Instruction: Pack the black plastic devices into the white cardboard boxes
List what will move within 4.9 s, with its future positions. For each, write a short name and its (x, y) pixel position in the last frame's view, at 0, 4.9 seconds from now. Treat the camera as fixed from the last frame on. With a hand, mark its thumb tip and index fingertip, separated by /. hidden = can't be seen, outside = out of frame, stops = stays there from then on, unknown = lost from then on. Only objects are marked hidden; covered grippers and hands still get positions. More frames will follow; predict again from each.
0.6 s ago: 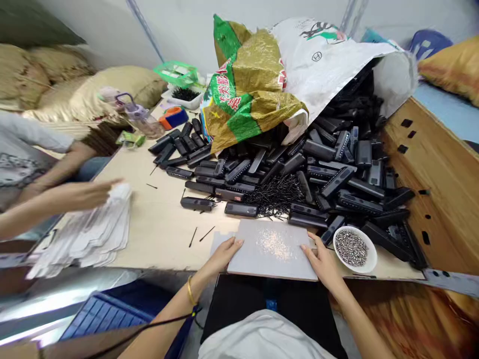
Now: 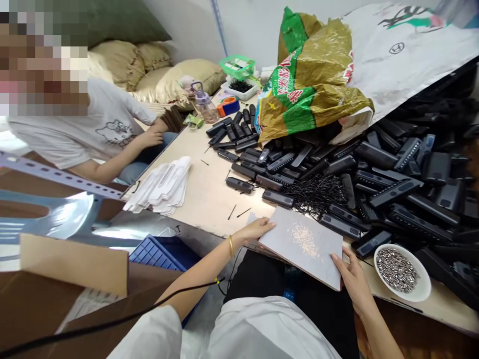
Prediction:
grey worn flat board: (303, 245) (293, 229)

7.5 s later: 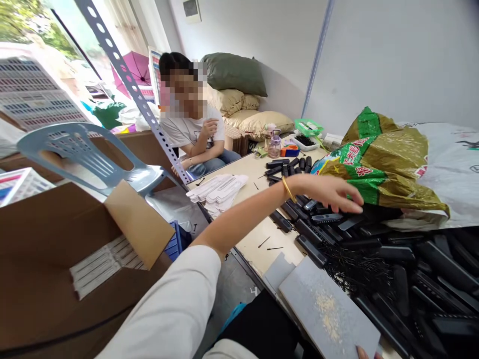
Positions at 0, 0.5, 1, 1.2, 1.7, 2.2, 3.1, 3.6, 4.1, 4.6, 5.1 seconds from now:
grey worn flat board: (323, 307) (322, 314) (326, 314) (325, 314) (322, 308) (324, 316) (329, 317) (331, 344) (332, 317) (340, 323) (342, 317)
left hand: (360, 216)/(361, 215) (325, 234)/(325, 231) (331, 196)/(333, 195) (328, 207)/(330, 204) (307, 278)/(297, 277) (299, 281)/(295, 279) (300, 289)/(298, 287) (302, 302)/(298, 306) (308, 281)/(303, 284) (321, 299)/(322, 278) (293, 243)/(301, 229)

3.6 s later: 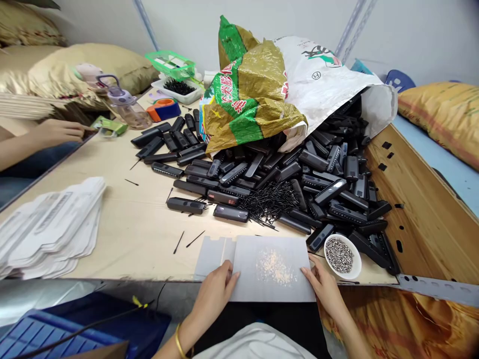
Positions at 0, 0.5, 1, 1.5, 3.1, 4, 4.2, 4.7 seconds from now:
grey worn flat board: (272, 268) (269, 248) (274, 248) (274, 243) stops
stack of flat white cardboard boxes: (51, 227) (51, 227) (51, 227) (51, 227) hidden (108, 222) (143, 222) (174, 229)
black plastic device: (186, 205) (186, 205) (186, 205) (183, 205) (188, 190) (188, 190) (188, 190) hidden
left hand: (236, 270)/(233, 277) (238, 244)/(235, 250) (254, 248)/(249, 230) (208, 224)/(209, 203) unknown
right hand: (304, 265)/(304, 253) (299, 245)/(302, 232) (337, 251)/(348, 240) (342, 253)/(350, 242) unknown

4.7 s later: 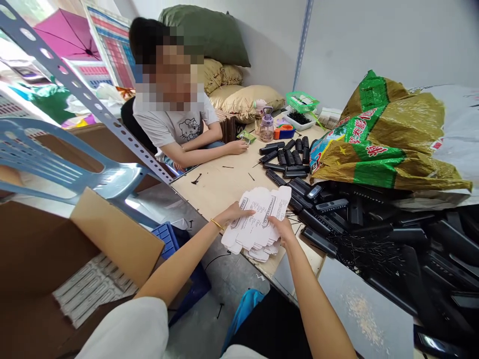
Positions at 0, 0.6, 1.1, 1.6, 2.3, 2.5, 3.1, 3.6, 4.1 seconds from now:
stack of flat white cardboard boxes: (257, 221) (276, 228) (319, 263) (340, 288) (337, 296) (345, 298) (351, 315) (373, 315) (338, 281)
left hand: (256, 213)/(253, 208) (258, 220)/(260, 216) (303, 244)/(301, 237) (364, 294)/(355, 278) (363, 295)/(355, 281) (359, 288)/(354, 277) (366, 291)/(358, 278) (363, 276)/(348, 263) (361, 271)/(352, 261)
right hand: (268, 217)/(269, 212) (305, 239)/(306, 228) (394, 301)/(382, 278) (421, 337)/(402, 307) (414, 343)/(395, 307) (433, 349)/(413, 315) outside/(411, 321) outside/(474, 341) (381, 291)/(388, 279)

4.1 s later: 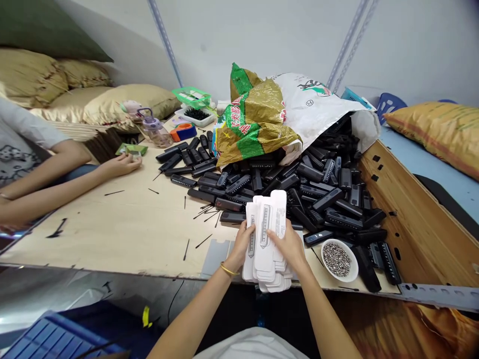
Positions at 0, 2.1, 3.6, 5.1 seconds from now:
stack of flat white cardboard boxes: (267, 240) (275, 247) (230, 253) (232, 250)
left hand: (257, 225)/(255, 221) (275, 257)/(264, 228) (235, 241)/(230, 224) unknown
right hand: (269, 230)/(277, 219) (268, 267)/(277, 229) (235, 247)/(246, 230) (238, 246)/(244, 243)

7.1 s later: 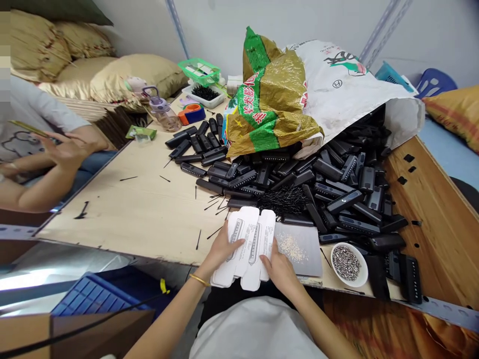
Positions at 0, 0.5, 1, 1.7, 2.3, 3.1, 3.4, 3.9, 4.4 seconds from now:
black plastic device: (242, 203) (242, 203) (242, 203) (242, 203) (242, 203) (242, 203) (255, 205) (315, 223) (323, 246)
left hand: (244, 238)/(236, 221) (243, 235)/(236, 222) (230, 234)/(220, 217) (237, 207)/(231, 195) (230, 201)/(225, 191) (232, 205)/(239, 199) (233, 204)/(237, 200) (286, 224)/(277, 209) (299, 235)/(292, 232)
right hand: (266, 255)/(274, 237) (263, 254)/(273, 234) (267, 253)/(278, 235) (268, 252)/(279, 236) (267, 252)/(279, 235) (284, 260)/(279, 255) (335, 258)/(331, 253) (340, 259)/(335, 261) (344, 253)/(341, 255)

